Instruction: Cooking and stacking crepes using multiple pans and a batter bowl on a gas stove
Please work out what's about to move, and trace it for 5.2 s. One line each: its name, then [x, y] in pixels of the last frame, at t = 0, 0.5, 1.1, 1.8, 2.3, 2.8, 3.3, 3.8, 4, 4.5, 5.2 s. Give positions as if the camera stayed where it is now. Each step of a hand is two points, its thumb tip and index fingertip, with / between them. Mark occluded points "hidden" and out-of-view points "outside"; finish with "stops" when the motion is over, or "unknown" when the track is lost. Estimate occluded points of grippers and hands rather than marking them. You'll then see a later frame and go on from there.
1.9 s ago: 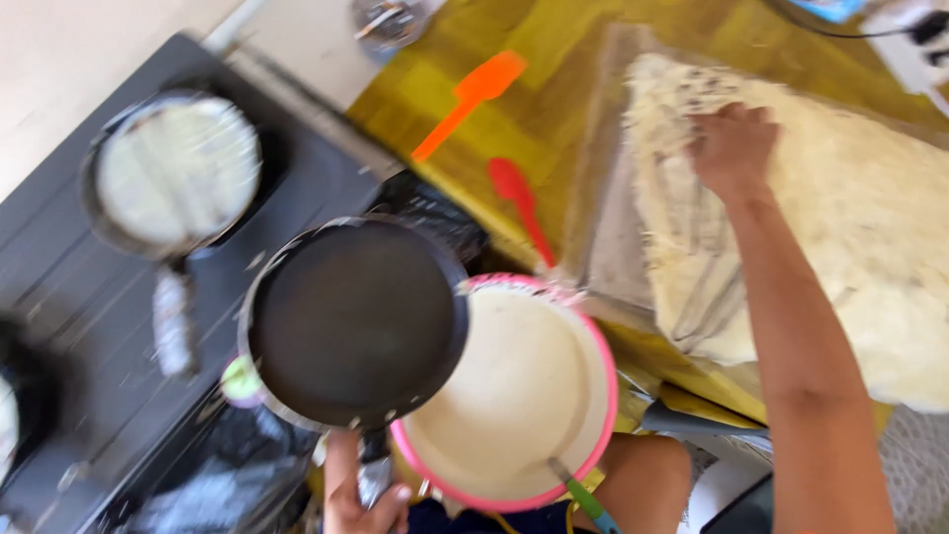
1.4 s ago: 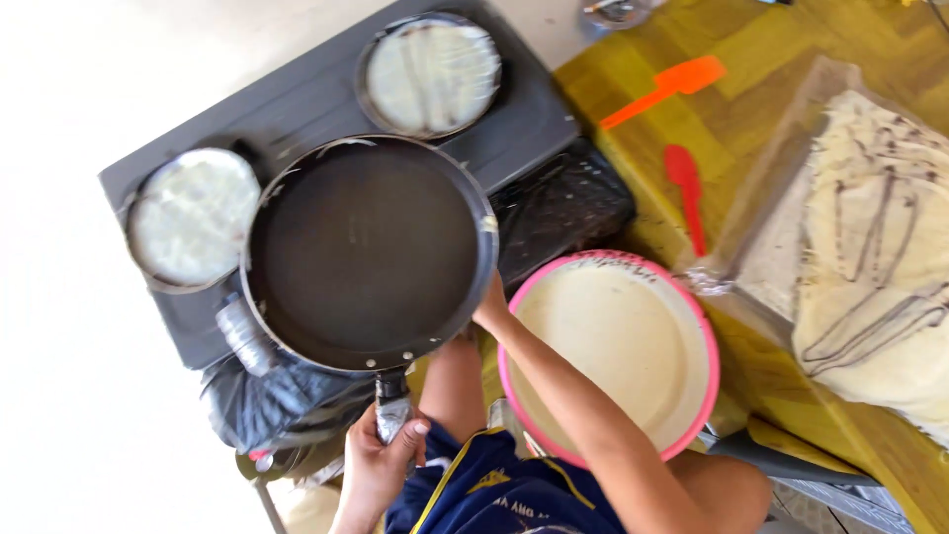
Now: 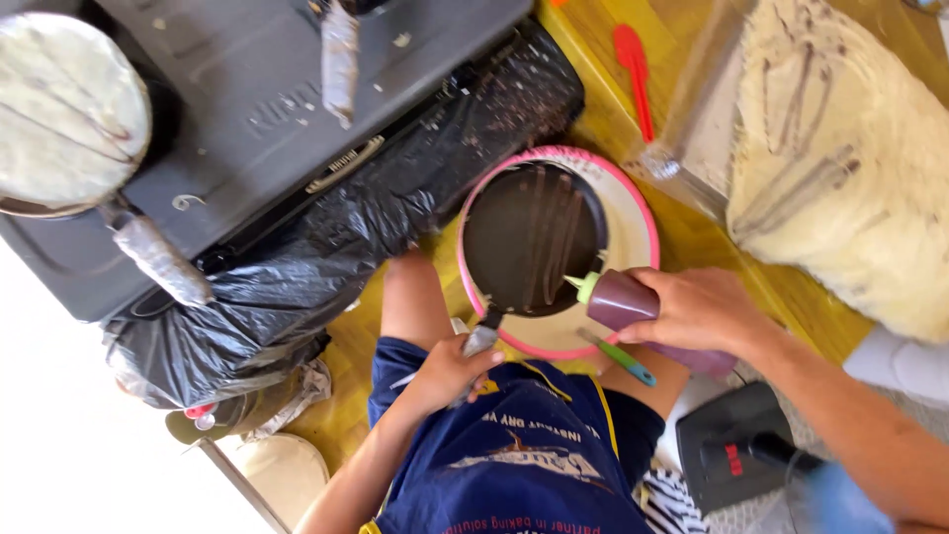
small black frying pan with wrapped handle: [534, 240] [137, 207] [512, 148] [712, 511] [717, 329] [477, 244] [522, 246] [559, 243] [560, 233] [553, 211] [608, 229]
chocolate squeeze bottle with green cap: [641, 311] [424, 136] [434, 140] stops
red silicone spatula: [635, 77] [635, 77] [671, 94] outside [736, 434] [652, 63] [652, 79] stops
metal ladle with green handle: [617, 356] [617, 356] [617, 356] [617, 356] [617, 356] [617, 356] [606, 324] [691, 308] [683, 309] [691, 266] [665, 303]
left hand: [497, 356]/[486, 365] [320, 385]/[316, 379] [489, 292]/[480, 301] [642, 517]/[616, 508] [607, 409]/[584, 415] [465, 376]/[449, 379] [489, 356]/[464, 359] [492, 311]/[458, 308] [511, 306]/[482, 311] [518, 286]/[498, 306] [558, 310]/[546, 331]
right hand: [620, 328]/[640, 277] [406, 184]/[452, 113] [660, 150]/[676, 114] outside [699, 457]/[701, 445] [647, 108]/[654, 92] [611, 331]/[610, 334] [744, 350]/[739, 332] [737, 365]/[739, 337] [728, 334]/[731, 302] [721, 372]/[714, 342]

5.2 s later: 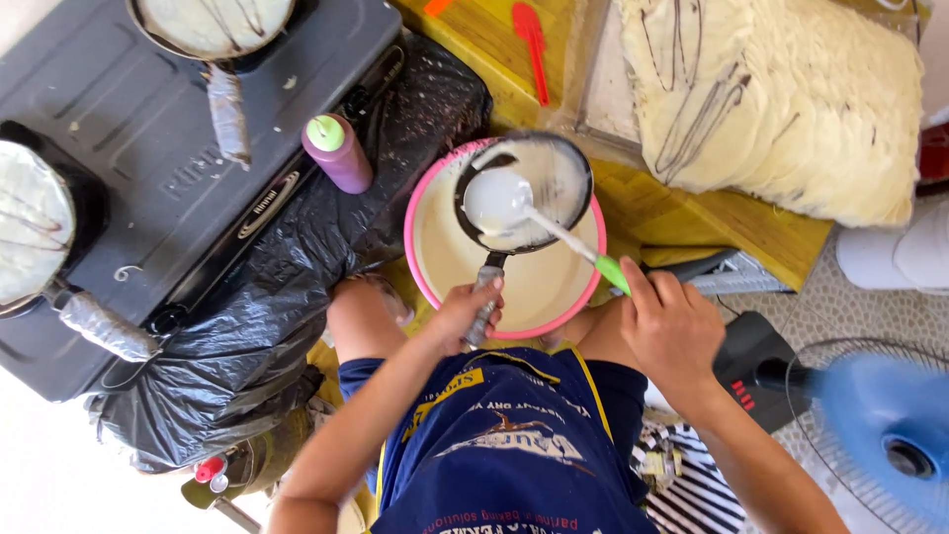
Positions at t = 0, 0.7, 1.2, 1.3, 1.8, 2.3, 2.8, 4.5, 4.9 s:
small black frying pan with wrapped handle: [523, 191] [563, 218] [516, 217] [504, 221] [490, 246] [471, 225] [379, 190] hidden [9, 213]
small black frying pan with wrapped handle: [24, 227] [24, 227] [24, 227] [24, 227] [24, 227] [24, 227] outside [708, 59] [705, 18]
metal ladle with green handle: [564, 234] [622, 220] [623, 239] [602, 263] [547, 317] [592, 327] stops
crepe with chocolate stripes: [24, 224] [24, 224] [24, 224] [24, 224] [24, 224] [24, 224] outside hidden hidden
left hand: [498, 279]/[496, 303] [510, 321]/[493, 327] [472, 311]/[445, 312] [448, 308]/[420, 307] [412, 311]/[408, 318] [443, 317]/[433, 322] [362, 309]/[366, 323] [304, 364]/[333, 389] [347, 368]/[364, 389]
right hand: [643, 288]/[626, 261] [675, 291]/[678, 259] [670, 299]/[672, 275] [648, 307]/[646, 287] [535, 338]/[593, 347] [485, 332]/[481, 313] [17, 319]/[31, 331] [753, 167]/[771, 118] [790, 83]/[782, 45]

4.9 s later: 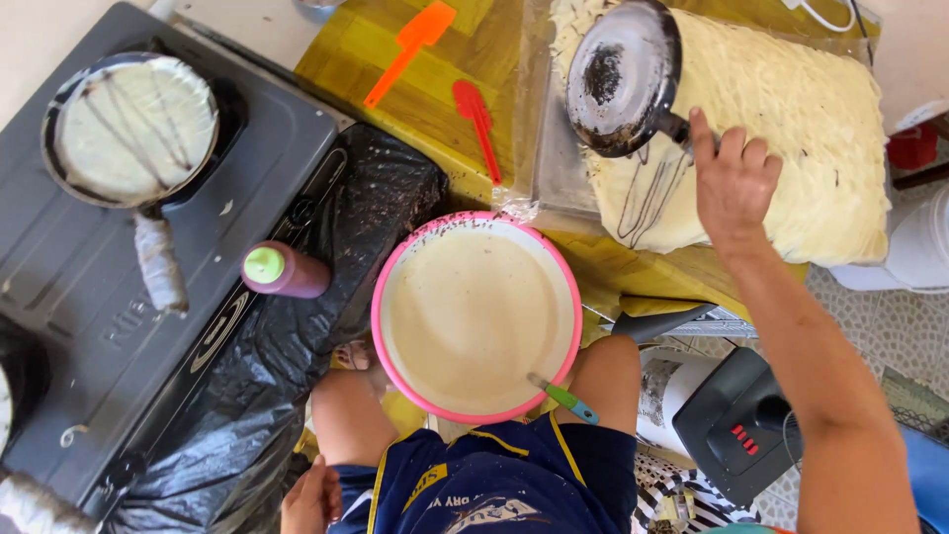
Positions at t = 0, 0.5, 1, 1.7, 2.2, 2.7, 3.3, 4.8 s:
small black frying pan with wrapped handle: [624, 77] [434, 75] [88, 413] [385, 325] [475, 320] [217, 333] [273, 307] [691, 479]
chocolate squeeze bottle with green cap: [286, 270] [286, 270] [286, 270] [460, 355] [535, 323] [375, 250] hidden hidden
red silicone spatula: [477, 126] [477, 126] [477, 126] [477, 126] [477, 126] [477, 126] [475, 106] outside
left hand: [315, 461]/[335, 480] [420, 419]/[411, 393] [274, 498]/[273, 487] [396, 448]/[388, 466] [460, 438]/[454, 444] [309, 484]/[306, 489] [326, 463]/[333, 461] [643, 516]/[614, 509]
right hand: [716, 137]/[701, 105] [587, 205]/[592, 167] [310, 383]/[310, 392] [450, 390]/[443, 319] [531, 341]/[540, 287] [359, 287]/[371, 236] [490, 154]/[494, 114] outside

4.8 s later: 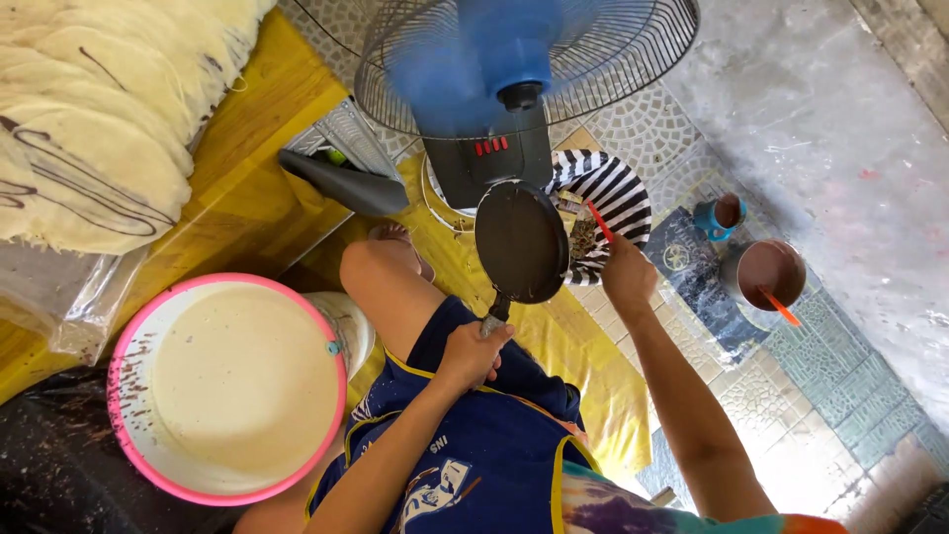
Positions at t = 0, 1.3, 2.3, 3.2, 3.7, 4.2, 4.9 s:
small black frying pan with wrapped handle: [520, 242] [547, 223] [544, 239] outside [175, 484] [161, 463] [122, 508]
red silicone spatula: [601, 223] [606, 275] [643, 228] outside stops
metal ladle with green handle: [334, 349] [334, 349] [334, 349] [334, 349] [277, 352] [241, 356] outside
left hand: [510, 333]/[498, 350] [535, 319]/[522, 338] [523, 361]/[498, 378] outside [291, 519]/[321, 533] [262, 518]/outside outside/[265, 527]
right hand: [613, 251]/[608, 244] [626, 293]/[625, 288] [642, 267]/[652, 250] [161, 376]/[126, 357] [304, 306]/[303, 308] [307, 271]/[285, 254] [207, 390]/[147, 417]

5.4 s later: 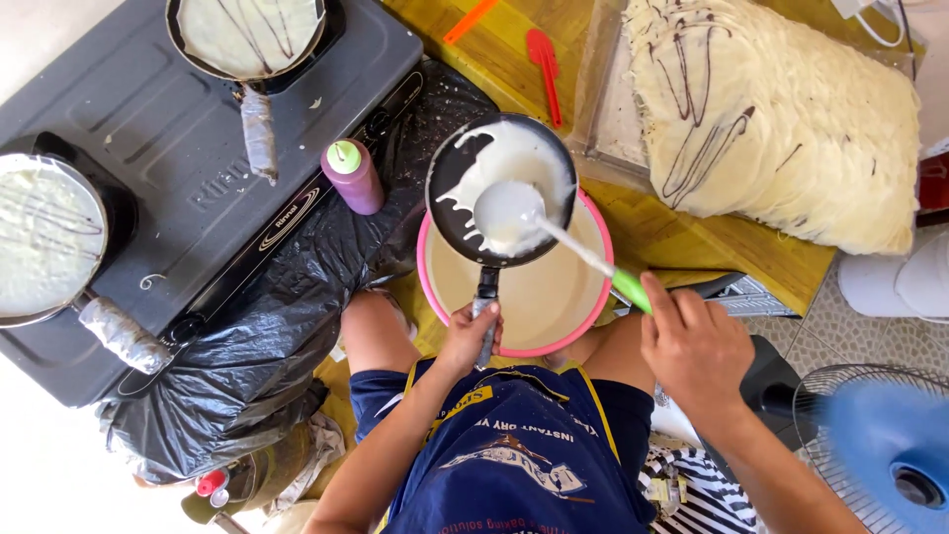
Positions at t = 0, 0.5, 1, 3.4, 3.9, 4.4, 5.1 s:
small black frying pan with wrapped handle: [501, 190] [550, 235] [549, 223] [514, 241] [508, 225] outside [254, 7]
small black frying pan with wrapped handle: [246, 27] [246, 27] [246, 27] [246, 27] outside outside [786, 62]
metal ladle with green handle: [575, 246] [600, 234] [605, 219] [588, 314] stops
crepe with chocolate stripes: [249, 27] [249, 27] [249, 27] [249, 27] outside outside [783, 72]
left hand: [495, 304]/[497, 320] [512, 308]/[497, 326] [502, 315]/[491, 334] [474, 339]/[452, 339] [468, 335]/[466, 341] [262, 104]/[282, 134] [255, 220]/[247, 246]
right hand: [664, 304]/[647, 278] [646, 293]/[654, 263] [648, 278]/[659, 251] unknown

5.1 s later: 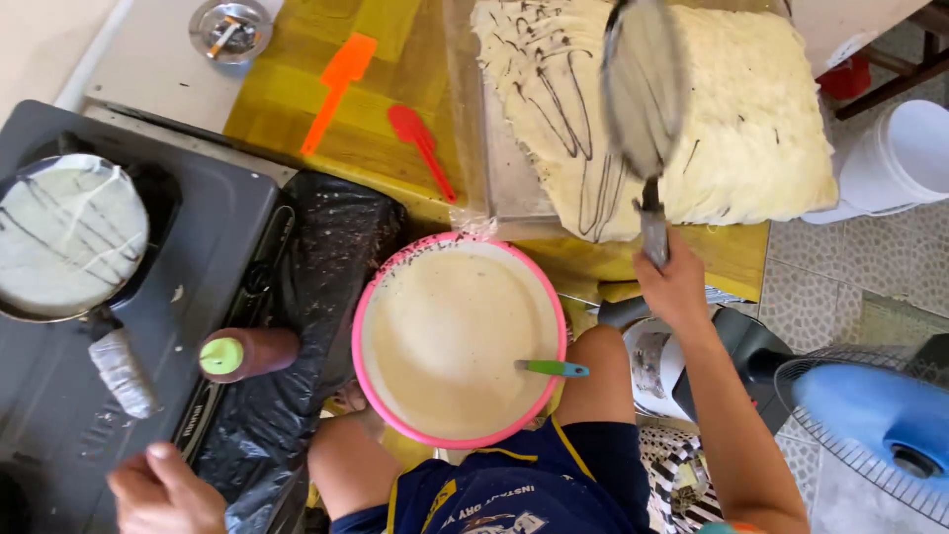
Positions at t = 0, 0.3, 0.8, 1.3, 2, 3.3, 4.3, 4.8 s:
small black frying pan with wrapped handle: [644, 86] [583, 103] [456, 88] outside [462, 354] [359, 387] [337, 392] [422, 354]
chocolate squeeze bottle with green cap: [249, 353] [249, 353] [249, 353] [266, 338] [540, 345] [452, 365] [270, 319] [270, 319]
crepe with chocolate stripes: [647, 86] [613, 93] [564, 102] stops
left hand: [156, 449]/[161, 474] [236, 478]/[233, 494] [436, 382]/[413, 345] outside [467, 466]/[458, 494] [395, 517]/outside outside [434, 463]/[431, 501]
right hand: [642, 259]/[656, 228] [649, 215]/[659, 166] [539, 255]/[532, 226] [260, 406]/[281, 307] [512, 380]/[513, 325] [393, 436]/[404, 369] [514, 361]/[513, 341] [553, 369]/[550, 343]

